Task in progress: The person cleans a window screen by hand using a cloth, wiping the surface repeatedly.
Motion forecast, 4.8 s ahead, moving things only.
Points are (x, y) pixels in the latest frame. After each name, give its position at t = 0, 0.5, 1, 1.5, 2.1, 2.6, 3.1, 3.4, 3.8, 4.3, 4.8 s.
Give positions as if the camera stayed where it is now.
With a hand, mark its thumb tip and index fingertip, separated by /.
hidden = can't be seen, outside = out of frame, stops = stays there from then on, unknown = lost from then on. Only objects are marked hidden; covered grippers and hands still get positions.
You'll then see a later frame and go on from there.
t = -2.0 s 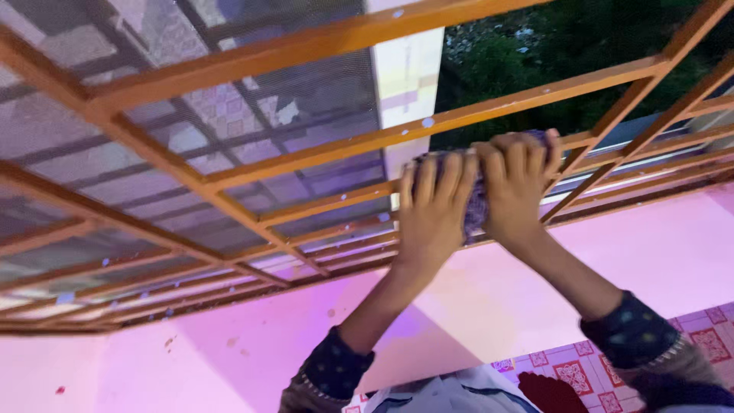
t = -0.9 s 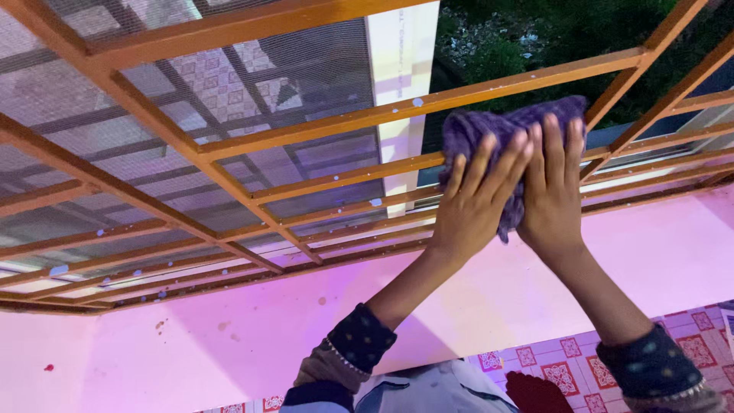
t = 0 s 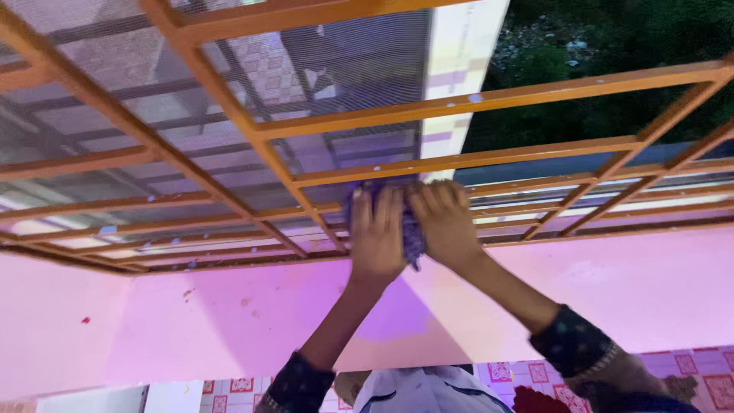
purple cloth: (401, 211) (482, 212) (377, 225) (511, 213) (368, 219) (528, 205) (337, 231) (356, 232) (514, 237) (377, 247) (457, 240)
left hand: (401, 228)/(396, 189) (467, 219)/(475, 183) (380, 237)/(370, 203) (494, 220)/(504, 182) (365, 236)/(357, 203) (517, 215)/(531, 180) (337, 249)/(328, 213) (356, 251)/(342, 212) (494, 260)/(509, 230) (370, 265)/(369, 234) (444, 254)/(447, 224)
right hand: (418, 219)/(412, 189) (483, 204)/(488, 181) (394, 227)/(386, 198) (511, 205)/(517, 176) (381, 227)/(370, 197) (534, 206)/(539, 175) (347, 236)/(338, 205) (368, 242)/(354, 211) (514, 253)/(519, 226) (384, 249)/(380, 223) (461, 245)/(456, 217)

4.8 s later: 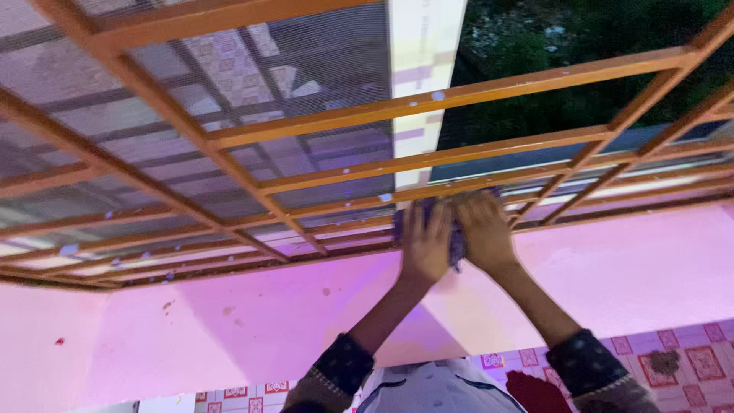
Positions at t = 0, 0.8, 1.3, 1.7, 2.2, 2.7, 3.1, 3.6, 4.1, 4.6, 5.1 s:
purple cloth: (454, 223) (347, 243) (483, 218) (371, 236) (447, 228) (427, 227) (352, 248) (499, 221) (395, 248) (419, 250) (405, 247)
left hand: (442, 236)/(444, 207) (344, 259)/(340, 229) (469, 232)/(478, 202) (363, 252)/(365, 223) (434, 239)/(441, 210) (415, 239)/(422, 213) (351, 262)/(342, 230) (490, 241)/(502, 211) (387, 273)/(391, 246) (412, 251)/(409, 221) (396, 248)/(399, 224)
right hand: (458, 227)/(453, 200) (355, 248)/(349, 220) (484, 224)/(486, 194) (378, 240)/(377, 210) (455, 229)/(451, 207) (429, 228)/(434, 204) (361, 249)/(352, 224) (509, 237)/(513, 206) (400, 255)/(402, 229) (425, 247)/(421, 221) (411, 235)/(412, 213)

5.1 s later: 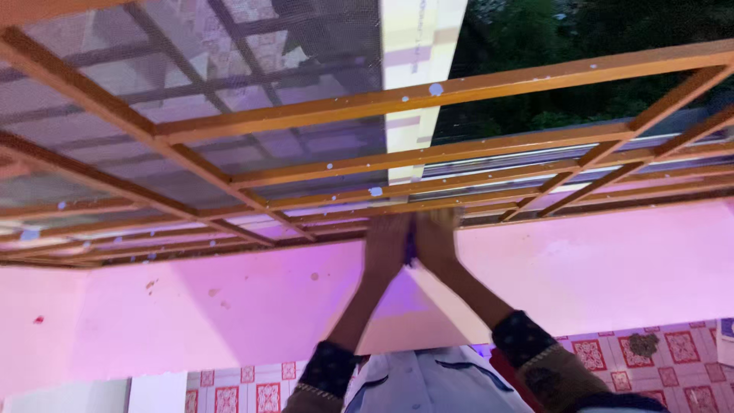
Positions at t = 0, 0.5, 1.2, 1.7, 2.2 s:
purple cloth: (411, 233) (386, 241) (412, 237) (388, 242) (453, 225)
left hand: (402, 234)/(405, 209) (385, 244)/(378, 218) (402, 242)/(404, 215) (384, 239)/(381, 216) (444, 229)/(450, 202)
right hand: (417, 221)/(418, 199) (397, 242)/(391, 218) (416, 232)/(417, 205) (398, 239)/(395, 215) (455, 224)/(462, 196)

